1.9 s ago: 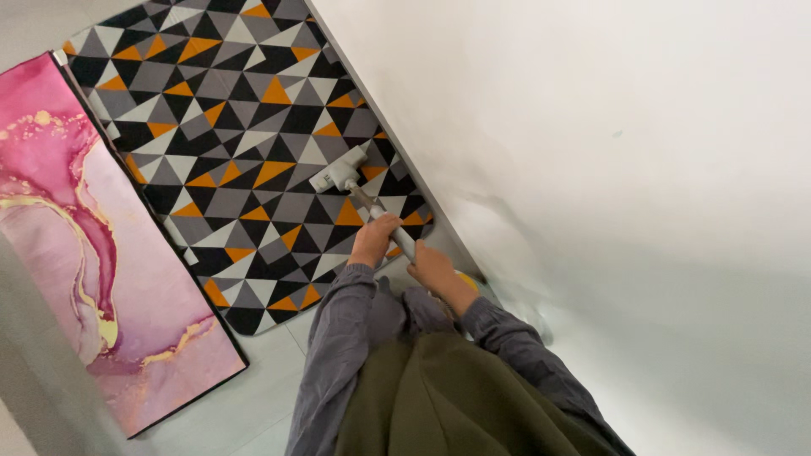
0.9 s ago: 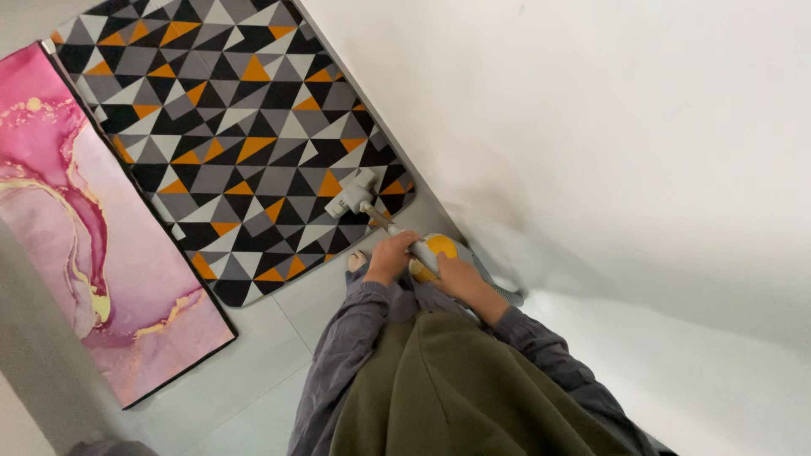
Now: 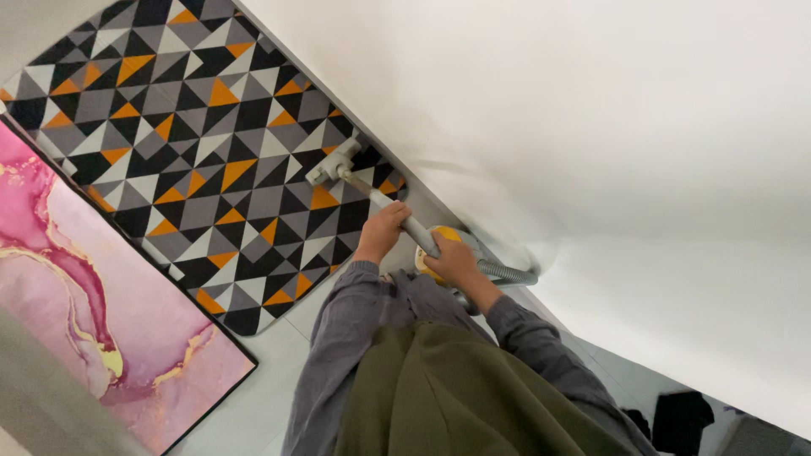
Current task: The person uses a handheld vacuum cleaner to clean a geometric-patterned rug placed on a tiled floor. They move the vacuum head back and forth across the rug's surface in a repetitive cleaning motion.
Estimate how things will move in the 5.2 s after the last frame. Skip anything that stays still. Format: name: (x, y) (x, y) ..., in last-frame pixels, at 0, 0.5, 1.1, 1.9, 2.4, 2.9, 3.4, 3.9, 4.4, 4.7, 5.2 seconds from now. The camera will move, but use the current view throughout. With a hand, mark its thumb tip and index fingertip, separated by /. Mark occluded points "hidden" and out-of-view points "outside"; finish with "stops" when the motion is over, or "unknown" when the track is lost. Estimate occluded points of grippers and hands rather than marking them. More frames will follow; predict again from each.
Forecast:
grey vacuum handle with hose: (417, 232) (420, 244) (453, 277) (471, 281) (468, 236) (458, 225) (468, 210) (470, 213) (451, 238) (453, 231) (446, 227)
metal vacuum wand with grey floor head: (341, 170) (351, 180) (372, 220) (385, 236) (387, 233) (387, 233) (388, 228) (390, 226) (381, 211) (375, 206) (373, 205)
left hand: (401, 227)/(408, 213) (404, 242)/(412, 229) (438, 278)/(442, 261) (454, 284)/(460, 267) (452, 232)/(463, 217) (438, 235)/(431, 208) (435, 277)/(423, 278) (437, 268)/(434, 278) (398, 221)/(407, 229) (371, 214)/(384, 213) (368, 206)/(385, 209)
right hand: (426, 256)/(433, 232) (427, 267)/(438, 253) (463, 300)/(470, 281) (484, 305)/(491, 285) (480, 265)/(484, 245) (465, 253)/(476, 236) (480, 239)/(486, 228) (480, 245)/(489, 231) (466, 263)/(474, 249) (469, 260)/(480, 242) (463, 254)/(472, 238)

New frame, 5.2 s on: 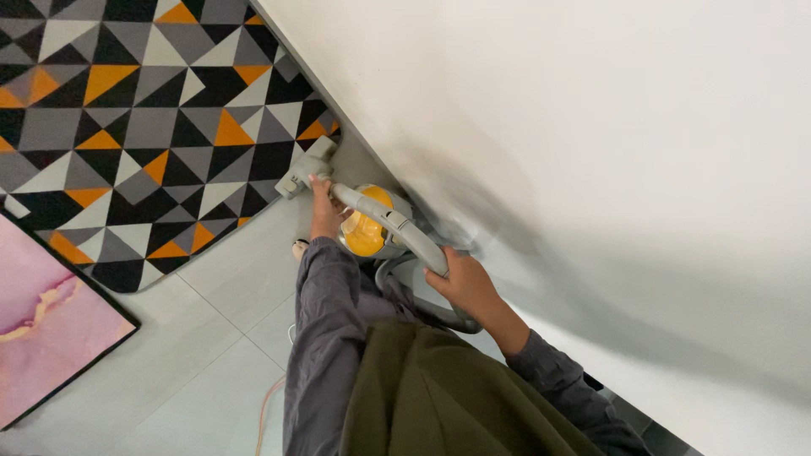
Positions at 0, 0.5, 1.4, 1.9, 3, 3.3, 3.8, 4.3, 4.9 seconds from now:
grey vacuum handle with hose: (408, 233) (386, 241) (389, 266) (396, 261) (332, 178) (338, 188) (366, 214) (354, 192) (283, 158)
metal vacuum wand with grey floor head: (316, 175) (321, 179) (325, 205) (295, 183) (255, 77) (259, 90) (279, 126) (260, 127) (191, 72)
left hand: (310, 177)/(330, 181) (315, 188)/(337, 180) (341, 217)/(362, 220) (368, 221)/(364, 217) (307, 196)/(319, 155) (312, 188)/(326, 158) (343, 206)/(351, 182) (329, 180)/(338, 158) (263, 142)/(269, 125)
right hand: (424, 271)/(436, 251) (406, 271)/(417, 256) (409, 300)/(418, 283) (415, 306)/(420, 281) (337, 214)/(353, 206) (341, 221)/(359, 209) (370, 245)/(385, 234) (360, 225)/(372, 225) (288, 196)/(302, 195)

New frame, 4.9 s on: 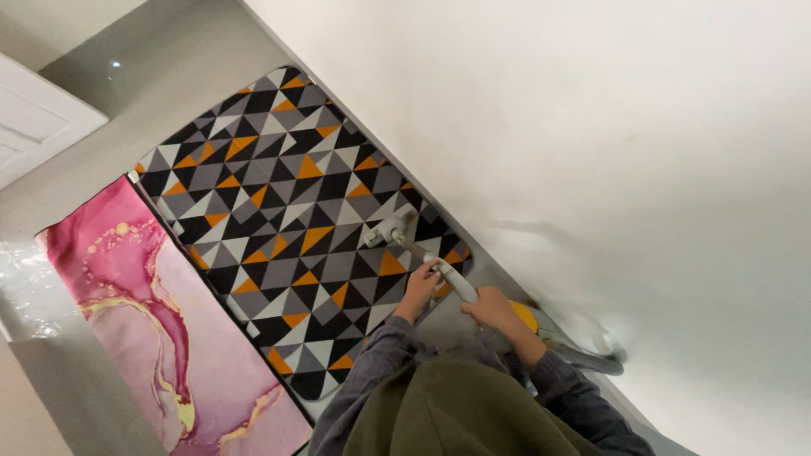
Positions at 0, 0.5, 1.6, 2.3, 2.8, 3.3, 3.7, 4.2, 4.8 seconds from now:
grey vacuum handle with hose: (455, 280) (436, 257) (375, 147) (350, 127) (369, 139) (392, 168) (403, 184) (413, 192) (338, 141)
metal vacuum wand with grey floor head: (395, 234) (370, 213) (312, 89) (283, 57) (311, 76) (339, 104) (354, 123) (349, 130) (261, 56)
left hand: (439, 271)/(441, 259) (420, 247)/(422, 236) (371, 144)/(358, 132) (334, 126)/(342, 111) (350, 144)/(365, 124) (380, 168)/(390, 149) (391, 179)/(402, 165) (394, 185)/(409, 171) (318, 128)/(325, 113)
right hand: (464, 308)/(473, 307) (442, 279)/(452, 277) (380, 172)/(391, 167) (350, 145)/(365, 144) (371, 160)/(386, 156) (395, 189)/(409, 182) (403, 208)/(416, 192) (422, 224)/(428, 210) (349, 170)/(355, 155)

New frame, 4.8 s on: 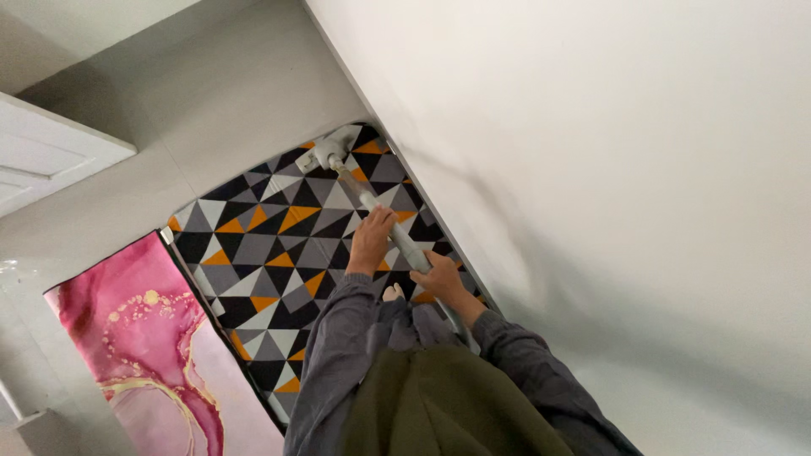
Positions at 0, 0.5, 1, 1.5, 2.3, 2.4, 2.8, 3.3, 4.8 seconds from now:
grey vacuum handle with hose: (403, 242) (400, 260) (418, 277) (460, 302) (405, 280) (388, 268) (339, 232) (372, 249) (429, 292)
metal vacuum wand with grey floor head: (333, 160) (338, 187) (365, 215) (403, 249) (315, 227) (297, 218) (265, 195) (294, 217) (332, 267)
left hand: (384, 229)/(393, 215) (387, 259)/(391, 241) (405, 278)/(411, 259) (448, 304)/(452, 286) (395, 282)/(393, 261) (373, 272)/(373, 250) (334, 241)/(327, 217) (361, 261)/(364, 236) (414, 297)/(422, 280)
right hand: (413, 272)/(418, 255) (415, 292)/(424, 278) (435, 306)/(445, 294) (476, 331)/(484, 318) (422, 304)/(429, 292) (405, 292)/(410, 280) (353, 253)/(357, 237) (389, 270)/(396, 256) (445, 316)/(452, 303)

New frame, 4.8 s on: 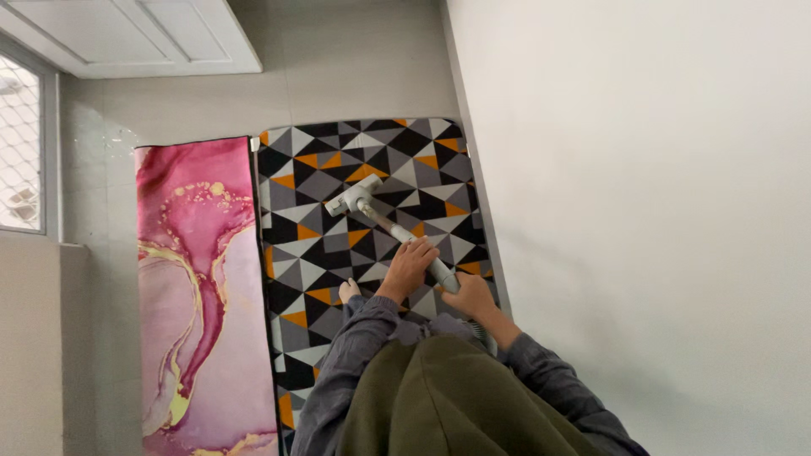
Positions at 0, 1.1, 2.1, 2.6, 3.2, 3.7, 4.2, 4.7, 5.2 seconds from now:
grey vacuum handle with hose: (437, 266) (333, 195) (407, 280) (405, 284) (338, 278) (363, 295) (405, 338) (426, 335) (393, 310)
metal vacuum wand with grey floor head: (361, 203) (277, 134) (338, 226) (336, 233) (282, 220) (295, 237) (333, 288) (335, 287) (312, 269)
left hand: (422, 264)/(436, 251) (322, 196)/(328, 181) (393, 284)/(403, 270) (393, 291)/(404, 275) (332, 281)/(333, 266) (354, 303)/(359, 284) (395, 346)/(399, 329) (415, 345)/(423, 326) (387, 317)/(388, 298)
right hand: (442, 295)/(455, 288) (344, 221)/(355, 209) (421, 308)/(432, 292) (418, 310)/(428, 303) (351, 302)/(366, 289) (379, 322)/(391, 307) (422, 365)/(434, 353) (442, 363)/(455, 350) (412, 333)/(421, 317)

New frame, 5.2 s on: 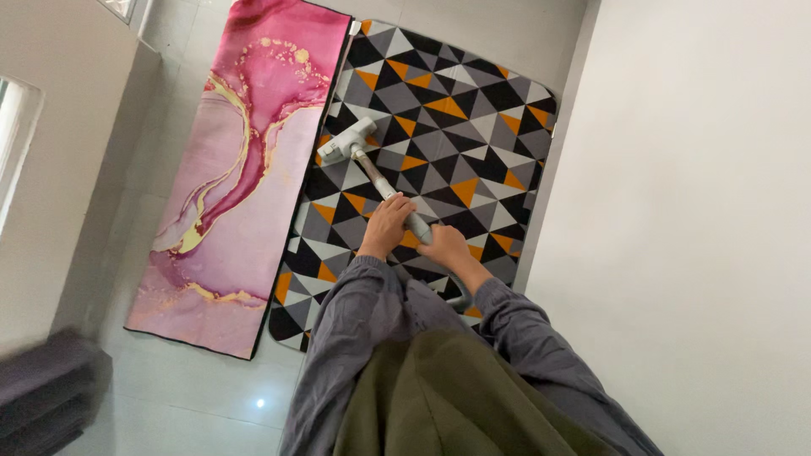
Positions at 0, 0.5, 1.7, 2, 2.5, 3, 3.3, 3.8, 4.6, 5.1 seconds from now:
grey vacuum handle with hose: (412, 220) (432, 264) (367, 265) (373, 283) (371, 294) (340, 273) (362, 293) (395, 318) (396, 226) (464, 247)
metal vacuum wand with grey floor head: (354, 149) (373, 198) (319, 191) (319, 222) (309, 235) (299, 203) (310, 225) (327, 255) (333, 165) (407, 186)
left hand: (405, 224)/(414, 207) (423, 269)/(432, 254) (359, 262)/(365, 253) (364, 284)/(371, 271) (364, 289)/(368, 280) (329, 272)/(338, 261) (353, 301)/(360, 282) (385, 309)/(392, 303) (383, 223)/(389, 211) (452, 238)/(461, 232)
right hand: (420, 249)/(433, 240) (441, 291)/(453, 282) (375, 292)/(391, 283) (380, 311)/(397, 305) (373, 323)/(388, 312) (345, 299)/(361, 287) (372, 318)/(389, 308) (404, 351)/(419, 343) (402, 250)/(420, 242) (466, 276)/(482, 273)

